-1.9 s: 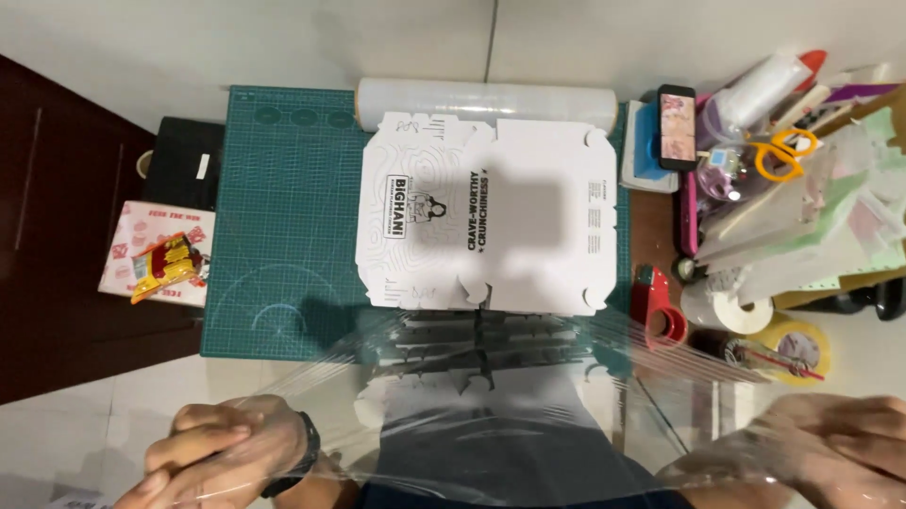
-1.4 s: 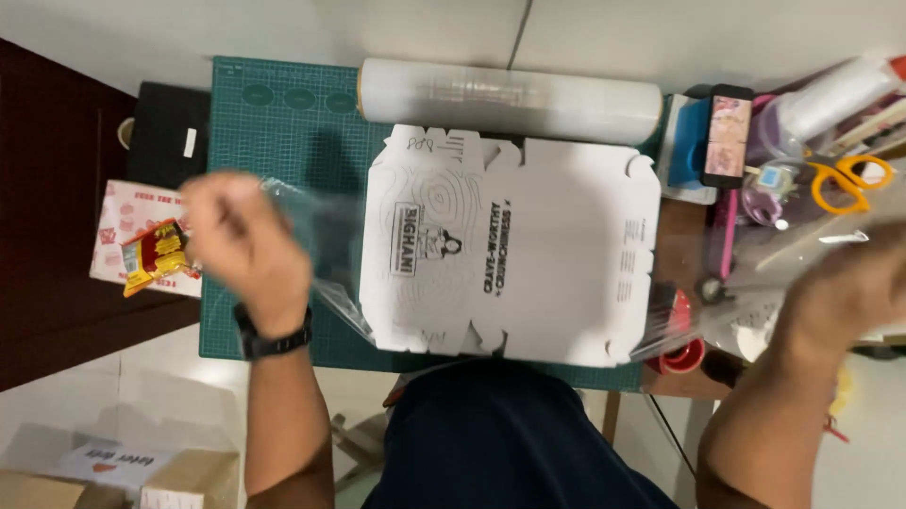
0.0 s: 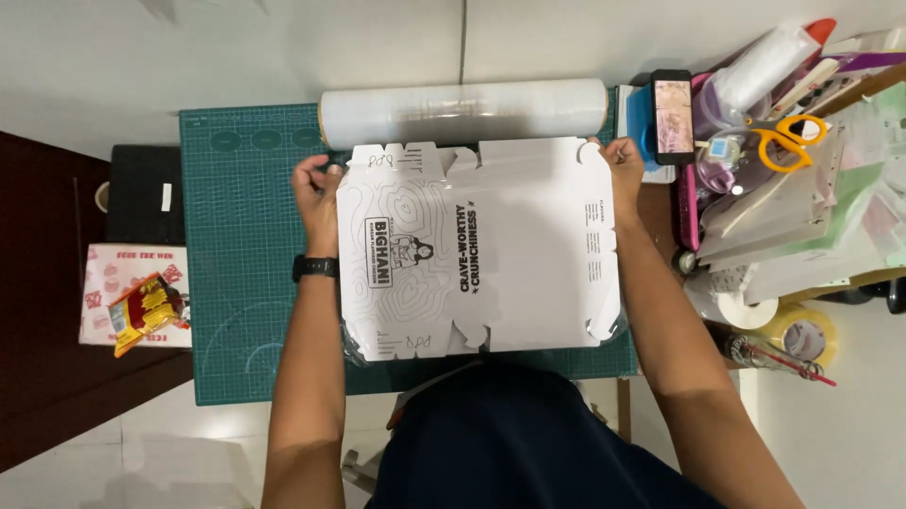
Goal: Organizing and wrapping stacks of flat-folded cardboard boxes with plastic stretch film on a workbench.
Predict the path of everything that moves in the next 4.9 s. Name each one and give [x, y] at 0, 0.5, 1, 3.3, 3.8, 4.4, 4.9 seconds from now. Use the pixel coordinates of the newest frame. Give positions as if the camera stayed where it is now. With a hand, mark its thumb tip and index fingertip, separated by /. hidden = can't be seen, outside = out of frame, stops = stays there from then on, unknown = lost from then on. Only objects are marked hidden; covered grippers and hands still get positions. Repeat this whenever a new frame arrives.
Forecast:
roll of clear stretch film: [463, 113] [463, 113] [463, 113] outside [474, 16] [325, 220] outside
left hand: [335, 168]/[327, 163] [307, 168]/[330, 172] [344, 195]/[343, 183] outside outside/[38, 152] [476, 268]/[509, 255] [451, 234]/[489, 211]
right hand: [592, 140]/[605, 156] [589, 141]/[595, 161] [619, 116]/[618, 139] unknown

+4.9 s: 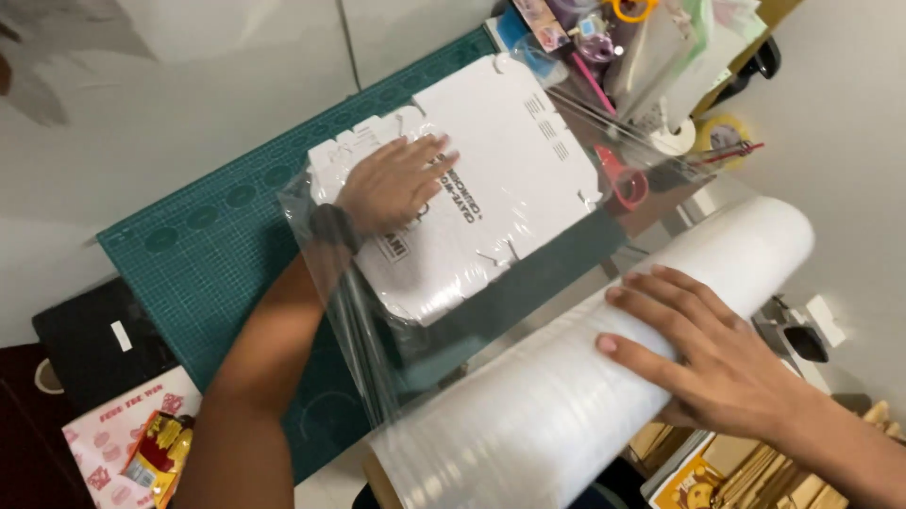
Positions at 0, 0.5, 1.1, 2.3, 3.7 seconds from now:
roll of clear stretch film: [595, 370] [607, 386] [566, 361] [579, 395] [525, 341]
left hand: [442, 181]/[460, 149] [422, 203]/[434, 172] [416, 196]/[431, 168] [359, 214]/[375, 180] [506, 374]/[492, 351]
right hand: [631, 392]/[616, 333] [629, 405]/[608, 351] [573, 383]/[541, 364] [600, 427]/[571, 363] [528, 370]/[505, 331]

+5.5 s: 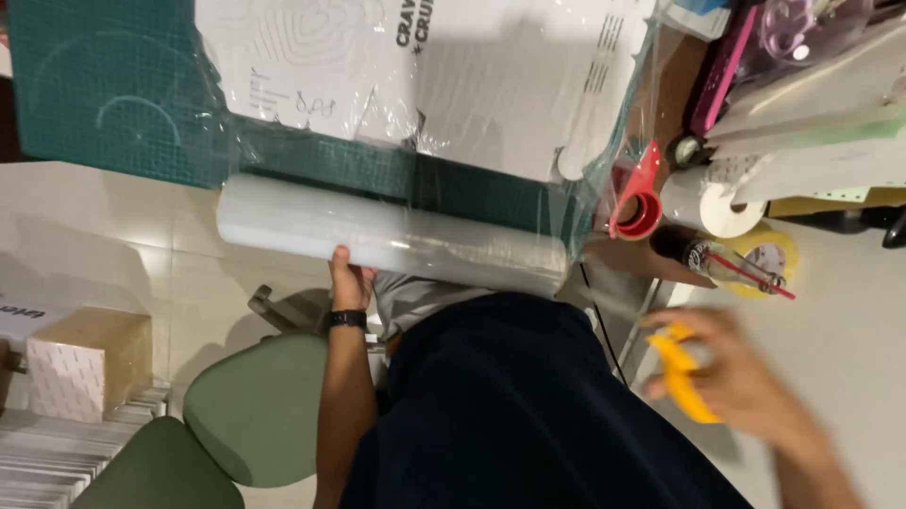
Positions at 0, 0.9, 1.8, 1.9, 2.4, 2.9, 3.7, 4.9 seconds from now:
roll of clear stretch film: [394, 236] [393, 227] [389, 254] [352, 270] outside outside outside outside
orange-handled scissors: [665, 361] [528, 270] [251, 262] [337, 271] [471, 232] [493, 215] [522, 216] [515, 212]
left hand: [343, 241]/[348, 232] [365, 231]/[358, 220] [353, 250]/[351, 235] [324, 278]/[328, 262] outside outside outside [184, 164]/[217, 179]
right hand: [655, 399]/[661, 318] [543, 286]/[516, 258] [269, 278]/[250, 256] [343, 291]/[314, 248] [476, 246]/[486, 216] [507, 224]/[512, 204] [542, 218]/[556, 202] [586, 186]/[550, 194]

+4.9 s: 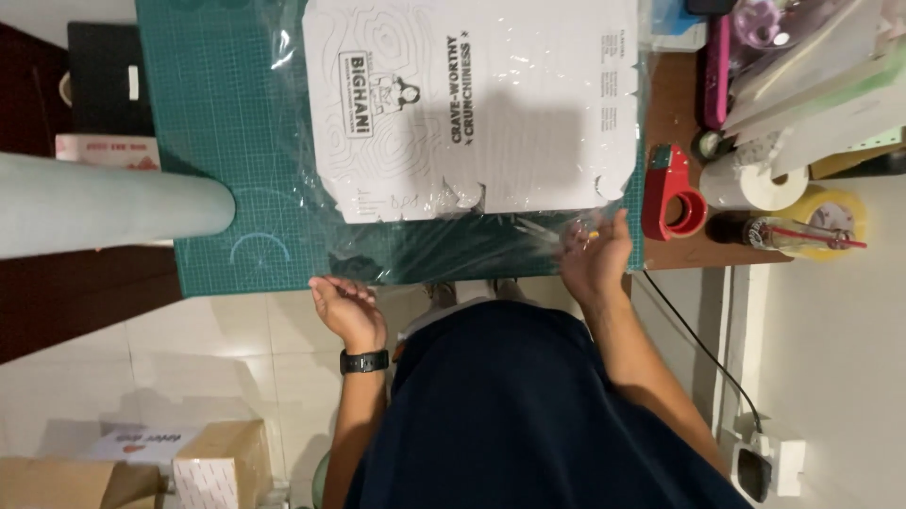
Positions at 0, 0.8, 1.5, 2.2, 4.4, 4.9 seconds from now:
roll of clear stretch film: [99, 205] [99, 205] [99, 205] [99, 205] hidden outside
left hand: [311, 277]/[336, 281] [315, 226]/[322, 222] [311, 186]/[326, 179] [307, 226]/[339, 192] unknown
right hand: [626, 208]/[596, 223] [650, 158]/[610, 177] [642, 146]/[627, 157] [655, 147]/[626, 131] [626, 206]/[661, 182] unknown

